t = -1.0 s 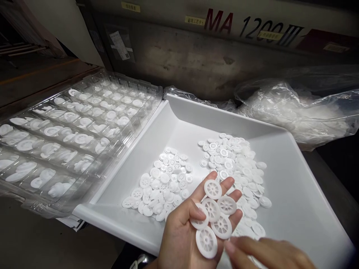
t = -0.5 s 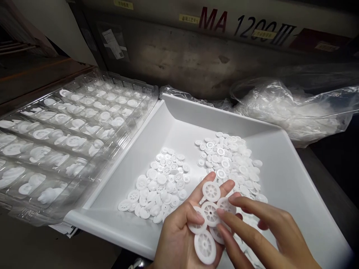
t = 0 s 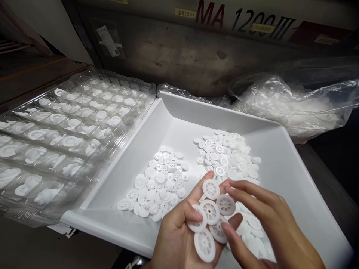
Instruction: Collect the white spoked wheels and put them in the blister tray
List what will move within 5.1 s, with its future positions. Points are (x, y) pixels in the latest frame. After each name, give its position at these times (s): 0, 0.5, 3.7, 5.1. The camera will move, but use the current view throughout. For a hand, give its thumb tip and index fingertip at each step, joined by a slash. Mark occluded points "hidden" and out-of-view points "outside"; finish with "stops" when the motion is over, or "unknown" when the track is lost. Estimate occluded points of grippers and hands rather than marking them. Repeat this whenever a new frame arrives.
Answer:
handful of white spoked wheels: (210, 217) (213, 234) (215, 214) (206, 214)
white spoked wheel: (211, 189) hidden (211, 192) (188, 163)
left hand: (205, 212)/(212, 174) (214, 213)/(226, 202) (211, 224)/(211, 179) (198, 212)/(204, 174)
right hand: (231, 219)/(228, 192) (224, 196)/(214, 203) unknown

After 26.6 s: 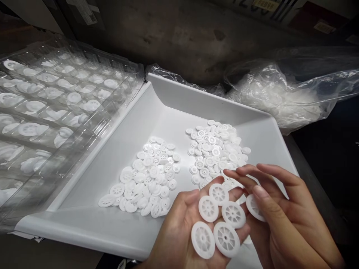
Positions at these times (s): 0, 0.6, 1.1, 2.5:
handful of white spoked wheels: (217, 219) (222, 228) (226, 231) (219, 225)
left hand: (204, 187)/(226, 172) (214, 194)/(238, 177) (214, 200)/(236, 180) (208, 190)/(228, 175)
right hand: (258, 185)/(258, 171) (275, 191)/(262, 166) (266, 179)/(259, 164) (277, 176)/(242, 160)

